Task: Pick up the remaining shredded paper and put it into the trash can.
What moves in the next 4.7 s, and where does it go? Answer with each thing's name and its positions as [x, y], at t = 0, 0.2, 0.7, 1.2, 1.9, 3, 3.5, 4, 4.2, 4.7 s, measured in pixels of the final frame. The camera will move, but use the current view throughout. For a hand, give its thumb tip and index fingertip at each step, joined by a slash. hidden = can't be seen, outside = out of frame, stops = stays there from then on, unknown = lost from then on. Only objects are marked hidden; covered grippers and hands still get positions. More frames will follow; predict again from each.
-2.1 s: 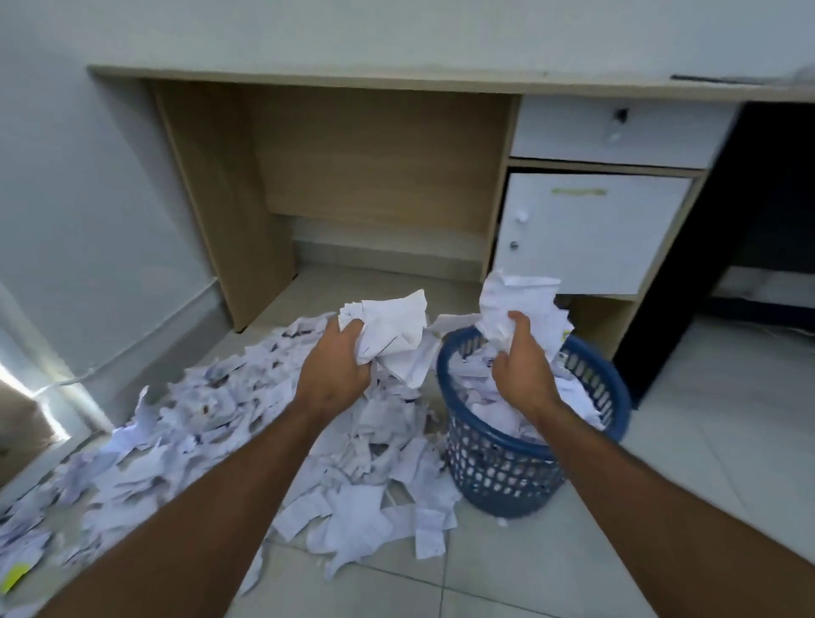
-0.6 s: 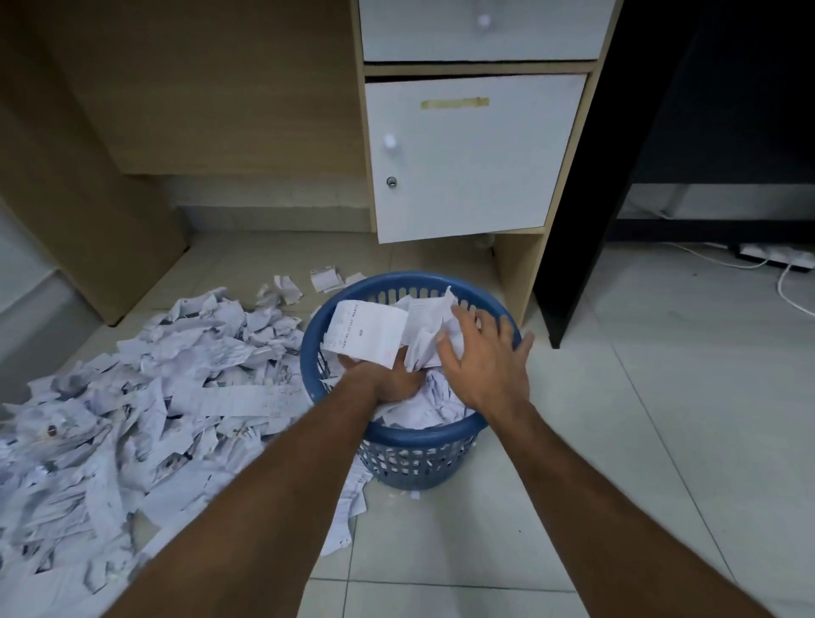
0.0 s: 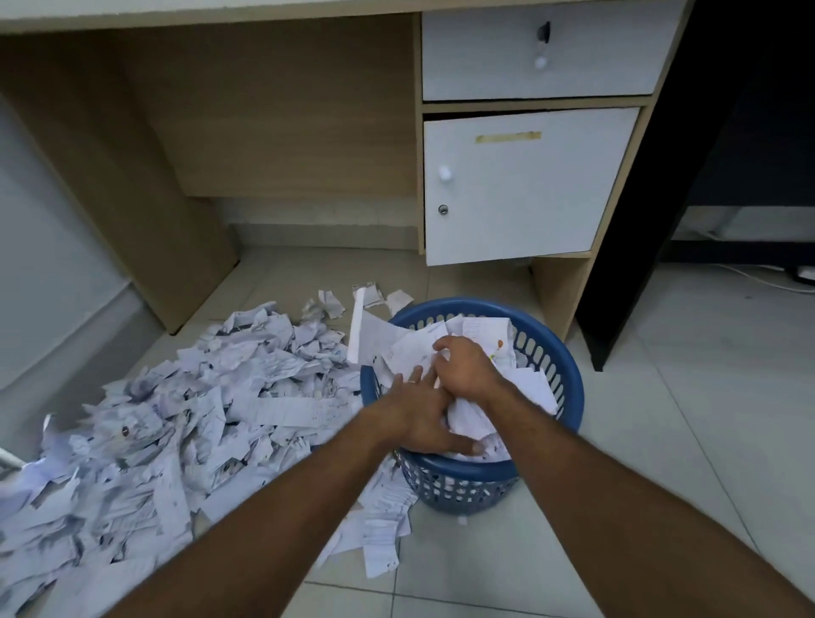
handful of white paper with a long strip: [401, 350] [378, 342] [368, 332] [441, 355] [440, 367] hidden hidden hidden hidden hidden
handful of white paper scraps: [484, 357] [487, 353] [481, 353] [490, 386] [487, 359] hidden hidden hidden hidden hidden
left hand: [484, 444]/[461, 382] [446, 417]/[435, 391] [307, 326]/[279, 315] [470, 368]/[445, 326] [468, 446]/[452, 364] [451, 438]/[465, 355] [453, 446]/[460, 363] [439, 443]/[459, 364] [437, 408]/[446, 350] [338, 399]/[336, 345]
right hand: [439, 356]/[435, 347] [444, 361]/[441, 356] [448, 362]/[442, 368] [485, 331]/[482, 326] [444, 407]/[464, 360] [443, 419]/[477, 357] [440, 442]/[474, 371] [440, 443]/[474, 367] [440, 429]/[473, 349] [344, 364]/[359, 327]

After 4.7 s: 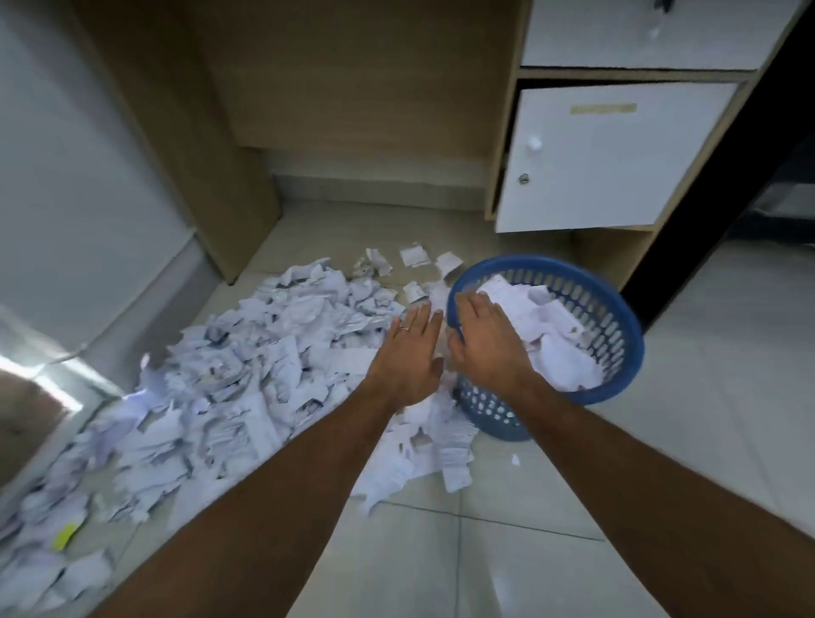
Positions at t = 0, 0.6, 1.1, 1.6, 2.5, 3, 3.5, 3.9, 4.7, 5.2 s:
small handful of white paper strips: hidden [156, 450] [156, 450] [148, 437] [301, 288] [521, 284] [517, 311] [516, 316] hidden hidden
handful of crumpled paper scraps: hidden [253, 415] [253, 415] [256, 404] [441, 281] [530, 318] [544, 315] [548, 318] hidden hidden
left hand: [441, 353]/[437, 305] [203, 535]/[165, 492] [203, 471]/[179, 440] [169, 449]/[167, 453] [316, 323]/[315, 326] [520, 311]/[519, 276] [563, 365]/[553, 321] [553, 382]/[547, 307] [539, 382]/[530, 322] [551, 376]/[546, 306]
right hand: [449, 323]/[459, 290] [210, 529]/[229, 452] [209, 464]/[226, 414] [243, 427]/[238, 415] [444, 291]/[447, 275] [522, 339]/[533, 328] [537, 318]/[538, 302] [538, 334]/[544, 317] [530, 331]/[548, 315] [529, 336]/[547, 320]

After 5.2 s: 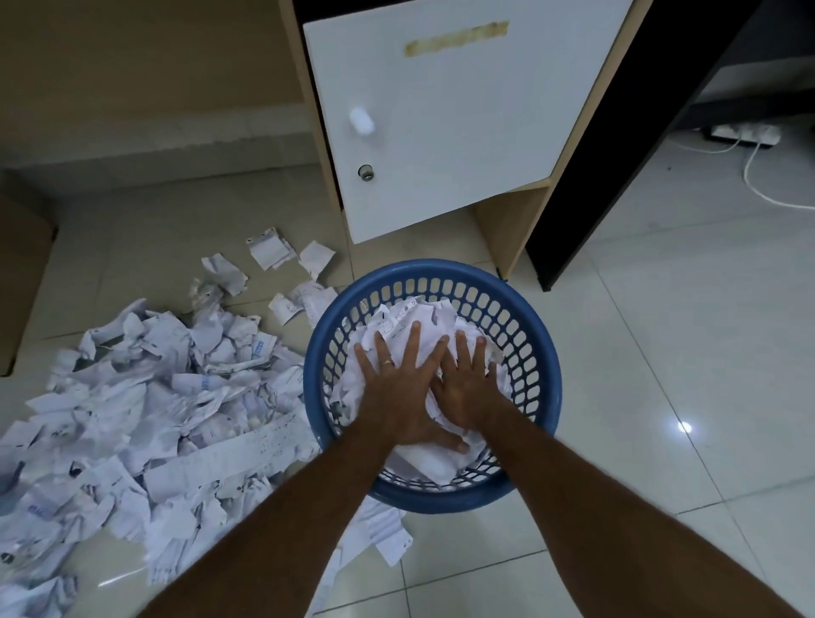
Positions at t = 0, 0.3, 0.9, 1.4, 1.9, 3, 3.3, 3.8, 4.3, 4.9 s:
bundle of torn white paper: hidden hidden hidden hidden outside [270, 574] [276, 593] [279, 582] outside outside
left hand: [464, 437]/[438, 335] [465, 426]/[437, 341] [453, 418]/[430, 342] [446, 452]/[419, 325] [202, 560]/[184, 521] [295, 582]/[237, 546] [245, 603]/[212, 573] [287, 588]/[271, 550] outside/[233, 584] outside/[222, 579]
right hand: [427, 374]/[445, 338] [433, 352]/[453, 323] [496, 310]/[501, 275] [465, 316]/[462, 289] [205, 542]/[204, 507] [286, 569]/[285, 543] [318, 544]/[329, 511] [289, 567]/[286, 534] [255, 605]/[240, 570] [260, 602]/[240, 547]

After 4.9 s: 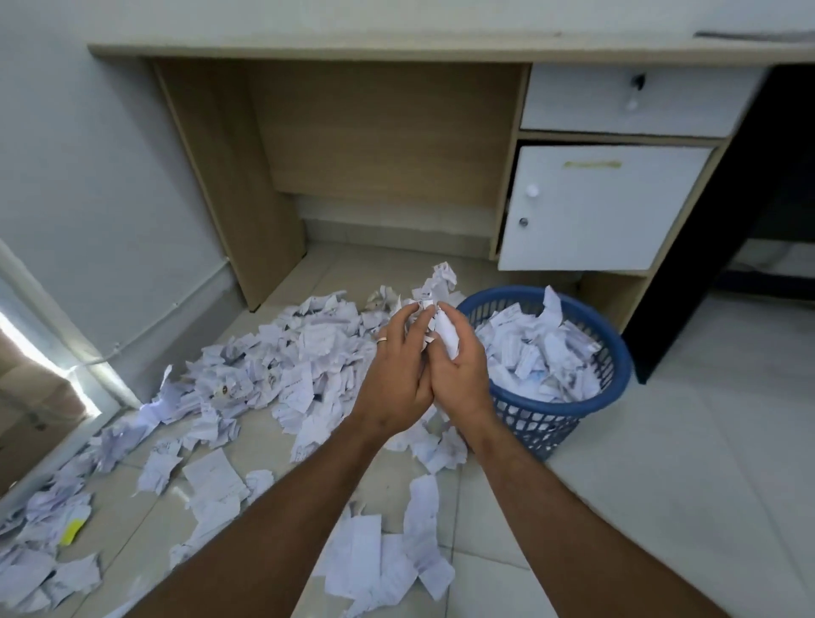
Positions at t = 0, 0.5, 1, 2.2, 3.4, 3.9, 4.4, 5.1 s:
bundle of torn white paper: [436, 329] [533, 313] [522, 337] [520, 340] [506, 381] [520, 381] [526, 397] [535, 403]
left hand: [433, 351]/[430, 307] [552, 350]/[536, 316] [535, 376]/[525, 351] [516, 334]/[508, 314] [533, 410]/[511, 397] [520, 393]/[485, 373] [571, 416]/[541, 392] [551, 456]/[517, 403]
right hand: [434, 335]/[438, 304] [548, 333]/[547, 316] [518, 346]/[523, 340] [511, 355]/[520, 349] [501, 335]/[503, 317] [535, 367]/[526, 354] [543, 400]/[526, 401] [545, 384]/[532, 380]

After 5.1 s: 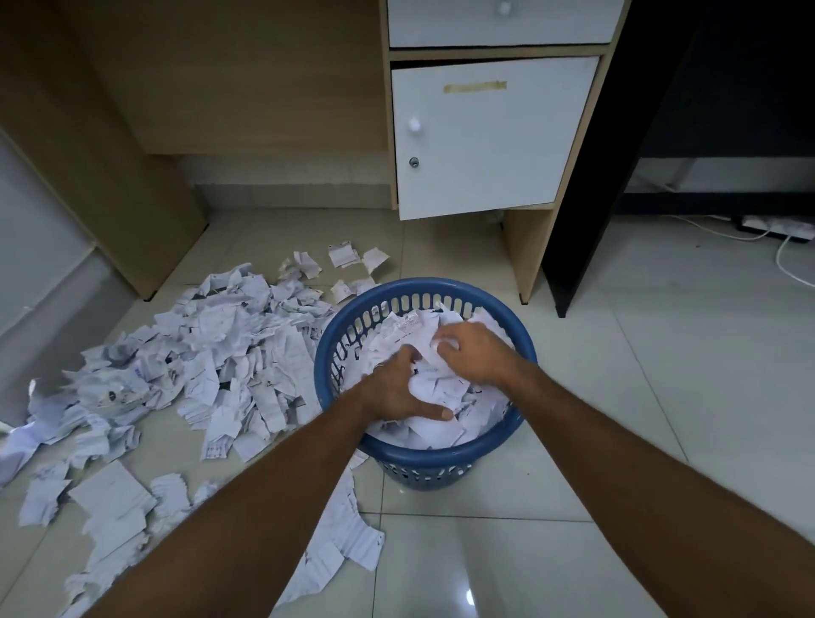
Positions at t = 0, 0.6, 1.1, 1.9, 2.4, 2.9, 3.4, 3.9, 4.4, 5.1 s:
bundle of torn white paper: [430, 363] [426, 377] [427, 381] [425, 391] [426, 379] hidden hidden hidden hidden hidden
bunch of torn white receipts: [337, 542] [337, 542] [337, 542] [337, 542] [337, 542] [337, 542] [337, 542] [289, 544] [275, 520] [273, 474]
left hand: [451, 414]/[422, 362] [438, 428]/[428, 356] [432, 440]/[430, 351] [436, 438]/[427, 359] [423, 430]/[429, 349] [366, 373]/[368, 333] [252, 524]/[244, 483] [285, 554]/[264, 507] [273, 533]/[270, 519] [256, 461]/[257, 465]
right hand: [441, 340]/[431, 338] [420, 404]/[431, 342] [421, 435]/[440, 352] [424, 435]/[446, 359] [426, 432]/[444, 351] [396, 387]/[394, 325] [275, 530]/[290, 472] [292, 564]/[306, 516] [281, 526]/[278, 516] [290, 452]/[304, 432]

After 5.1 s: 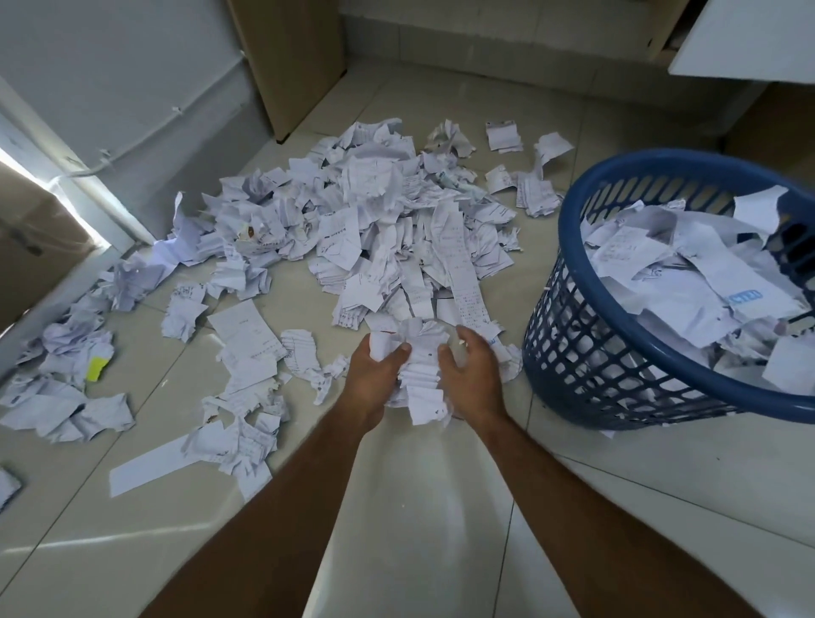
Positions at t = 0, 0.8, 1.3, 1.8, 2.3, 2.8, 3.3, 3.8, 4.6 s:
bunch of torn white receipts: [418, 363] [420, 339] [488, 212] [729, 247] [668, 288] [644, 307] [630, 324] [650, 298] hidden
left hand: [406, 344]/[402, 349] [405, 324]/[393, 330] [427, 177]/[414, 171] [722, 175]/[738, 128] [707, 290]/[684, 221] [673, 311]/[659, 242] [647, 317]/[645, 255] [689, 303]/[665, 238] [334, 361]/[315, 323]
right hand: [443, 345]/[457, 328] [476, 333]/[471, 331] [601, 184]/[586, 161] outside [690, 253]/[706, 241] [676, 275]/[689, 259] [647, 294]/[673, 272] [684, 267]/[688, 256] [340, 346]/[377, 312]

